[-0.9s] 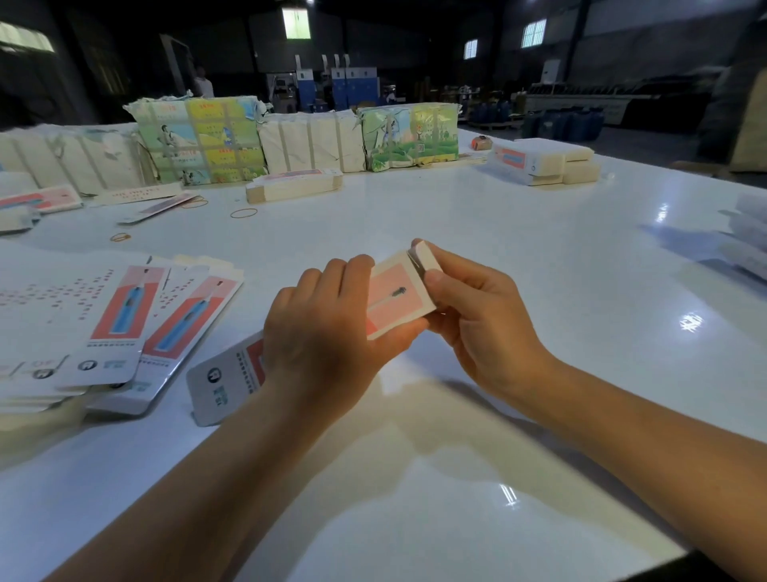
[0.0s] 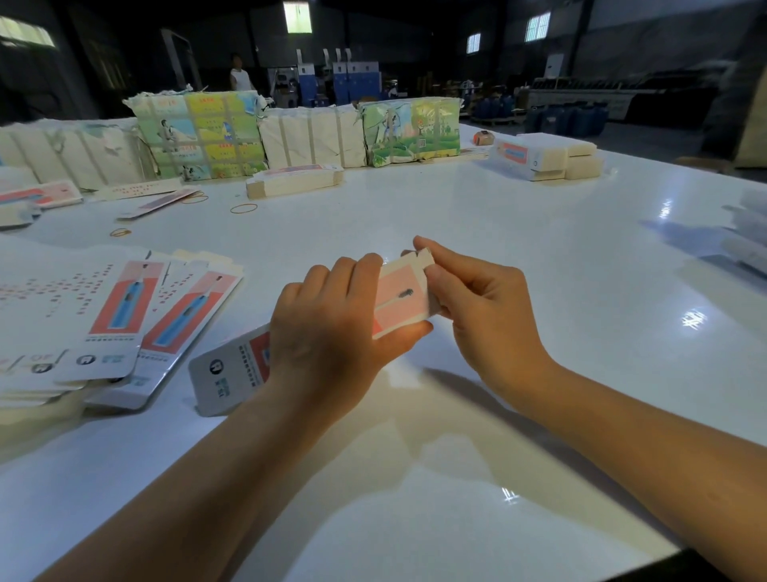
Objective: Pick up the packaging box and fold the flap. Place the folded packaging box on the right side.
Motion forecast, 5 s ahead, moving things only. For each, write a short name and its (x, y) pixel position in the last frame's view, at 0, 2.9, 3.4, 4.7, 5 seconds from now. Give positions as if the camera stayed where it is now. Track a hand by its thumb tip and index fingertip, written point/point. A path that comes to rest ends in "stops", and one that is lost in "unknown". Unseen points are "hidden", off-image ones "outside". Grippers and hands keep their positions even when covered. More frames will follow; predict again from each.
white and pink toothbrush box: (342, 324) outside stops
white and pink toothbrush box: (111, 312) (111, 312) (111, 312) (328, 280) (368, 317)
left hand: (427, 307)/(362, 267) (411, 343)/(406, 333) (399, 330)/(397, 308) (301, 234)/(333, 241) (354, 274)/(362, 283)
right hand: (434, 263)/(415, 236) outside (432, 300)/(430, 315) (434, 298)/(423, 302) (444, 294)/(439, 307)

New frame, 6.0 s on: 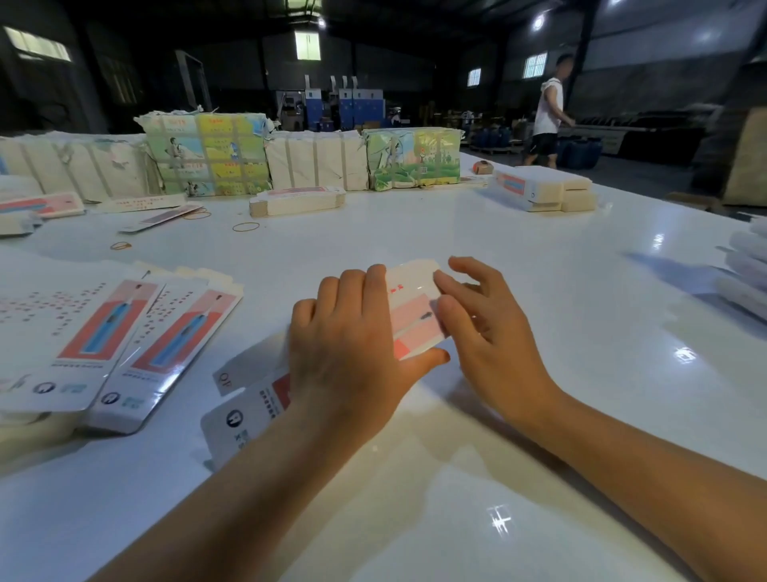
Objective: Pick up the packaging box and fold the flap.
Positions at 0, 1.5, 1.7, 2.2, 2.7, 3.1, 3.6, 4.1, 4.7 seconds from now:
white and pink toothbrush box: (342, 360) (347, 326) (348, 316) (353, 319) (364, 332) (369, 333) (377, 336) (374, 348) (370, 346)
left hand: (451, 344)/(370, 288) (407, 343)/(353, 308) (389, 323)/(345, 305) (404, 325)/(352, 303) (416, 343)/(362, 302) (427, 338)/(364, 313) (438, 340)/(377, 302) (442, 342)/(383, 316) (446, 341)/(382, 307)
right hand: (445, 292)/(427, 272) (434, 312)/(443, 315) (463, 281)/(470, 279) (440, 301)/(453, 251) (442, 298)/(436, 276) (447, 300)/(424, 294) (441, 296)/(423, 284) (437, 301)/(434, 314) (451, 286)/(426, 282)

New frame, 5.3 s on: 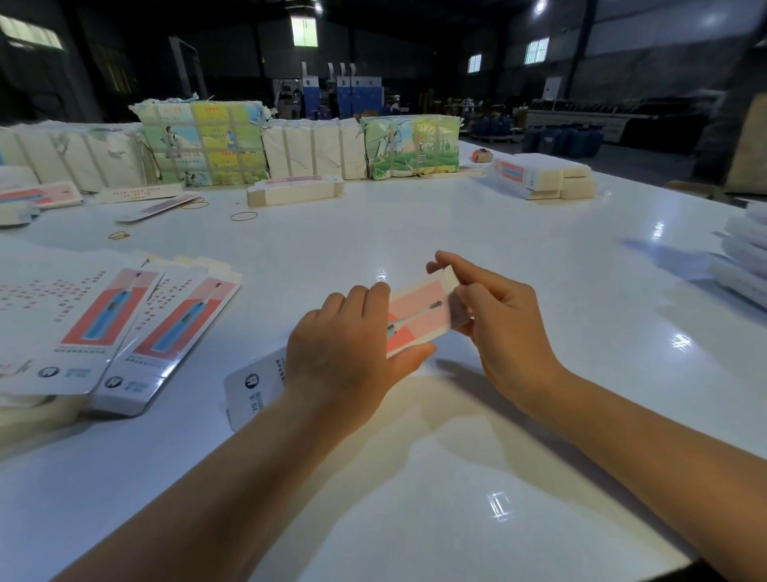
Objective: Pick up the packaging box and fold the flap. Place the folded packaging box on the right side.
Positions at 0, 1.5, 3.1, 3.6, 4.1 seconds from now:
white and pink toothbrush box: (366, 338) (372, 340) (331, 344) outside (760, 221)
left hand: (428, 342)/(376, 302) (438, 331)/(380, 301) (428, 361)/(370, 306) unknown
right hand: (461, 288)/(430, 255) (440, 285)/(426, 253) (423, 342)/(401, 277) outside outside

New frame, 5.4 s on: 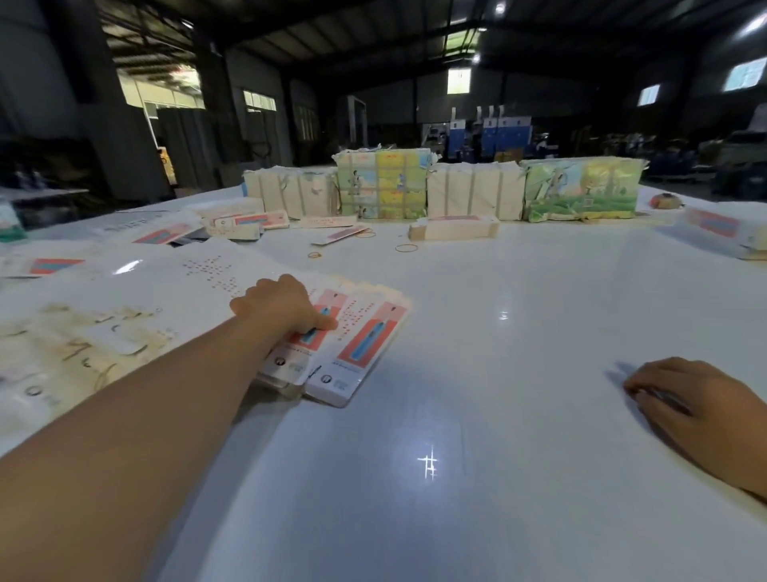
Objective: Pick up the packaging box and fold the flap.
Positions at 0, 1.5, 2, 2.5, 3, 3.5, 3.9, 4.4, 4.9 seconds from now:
white and pink toothbrush box: (302, 324) (587, 403) (602, 406) (587, 400) (564, 413) (580, 416) (577, 407) (577, 371) (614, 386)
left hand: (341, 324)/(285, 300) (542, 343)/(547, 362) (580, 366)/(555, 345) (627, 420)/(550, 329) (615, 418)/(534, 323) (619, 426)/(545, 343) (626, 419)/(557, 353) (605, 401)/(527, 340) (624, 412)/(536, 344)
right hand: (648, 404)/(629, 406) (654, 399)/(637, 391) (655, 372)/(648, 386) (704, 354)/(687, 320) (622, 393)/(611, 372) (645, 419)/(623, 384) (620, 406)/(624, 409) (704, 345)/(726, 333) (653, 368)/(684, 302)

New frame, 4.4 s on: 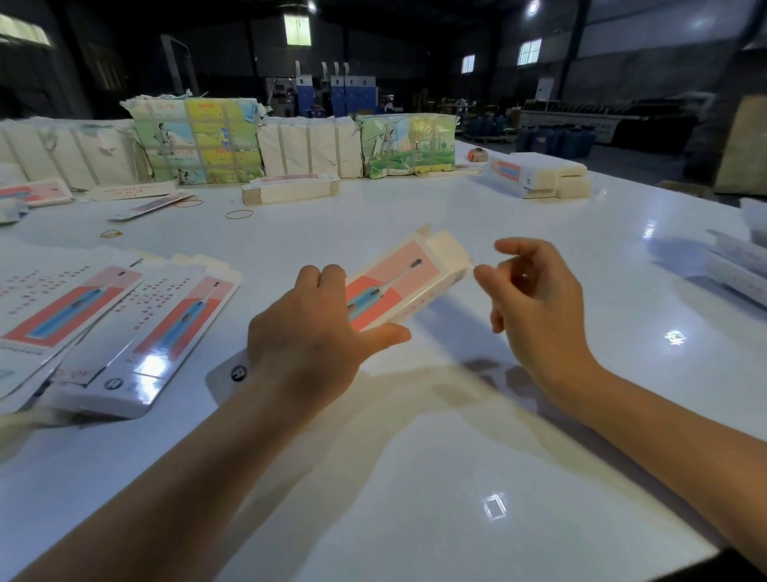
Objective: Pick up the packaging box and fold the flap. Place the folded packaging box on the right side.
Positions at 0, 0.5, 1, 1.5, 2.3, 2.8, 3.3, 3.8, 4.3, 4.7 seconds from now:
white and pink toothbrush box: (350, 308) (370, 317) (375, 324) (372, 318) (362, 334) (362, 333) (363, 343) (351, 342) (344, 348) (571, 141)
left hand: (407, 331)/(346, 290) (422, 337)/(357, 292) (423, 345)/(357, 316) (431, 338)/(360, 297) (436, 321)/(377, 297) (428, 333)/(379, 290) (434, 329)/(384, 299) (419, 327)/(364, 303) (409, 361)/(367, 312) (420, 360)/(397, 320)
right hand: (479, 267)/(490, 254) (446, 294)/(461, 232) (454, 293)/(446, 290) (449, 282)/(454, 260) (450, 267)/(419, 280) (456, 280)/(441, 244) (451, 291)/(437, 250) (443, 288)/(440, 317) (413, 351)/(408, 270) (585, 207)/(601, 178)

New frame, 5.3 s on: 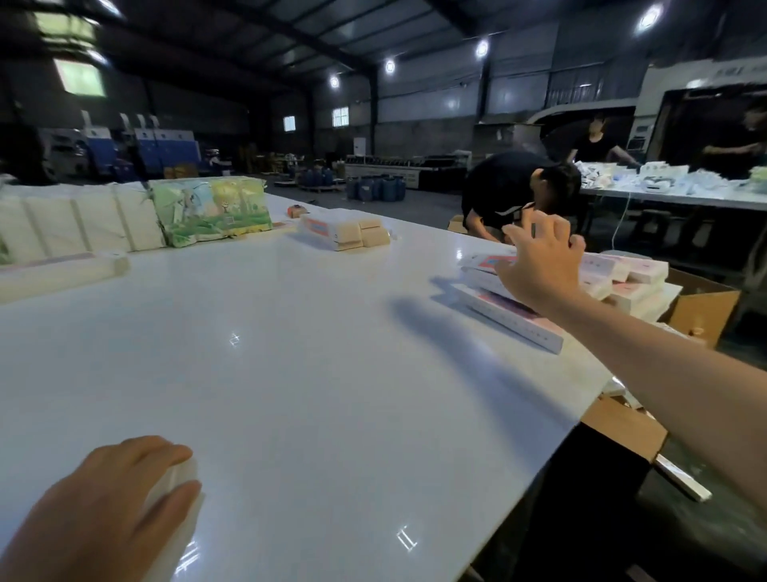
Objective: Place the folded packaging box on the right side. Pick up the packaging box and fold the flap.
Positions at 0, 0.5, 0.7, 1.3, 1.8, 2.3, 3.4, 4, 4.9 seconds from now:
white and pink toothbrush box: (515, 268) hidden hidden hidden hidden (426, 332) stops
white and pink toothbrush box: outside outside outside outside outside (110, 517) (88, 487) (95, 489) (83, 495)
left hand: (192, 494)/(187, 459) (190, 479)/(190, 451) (196, 476)/(196, 446) outside outside (112, 451)/(107, 461) (197, 454)/(104, 406) (184, 470)/(118, 432) (170, 470)/(118, 432)
right hand: (503, 256)/(507, 227) (227, 413)/(234, 422) (240, 418)/(238, 432) (257, 421)/(239, 432) (233, 419)/(234, 431) (254, 389)/(244, 400) (212, 386)/(198, 367) (205, 439)/(204, 430) (216, 397)/(197, 400)

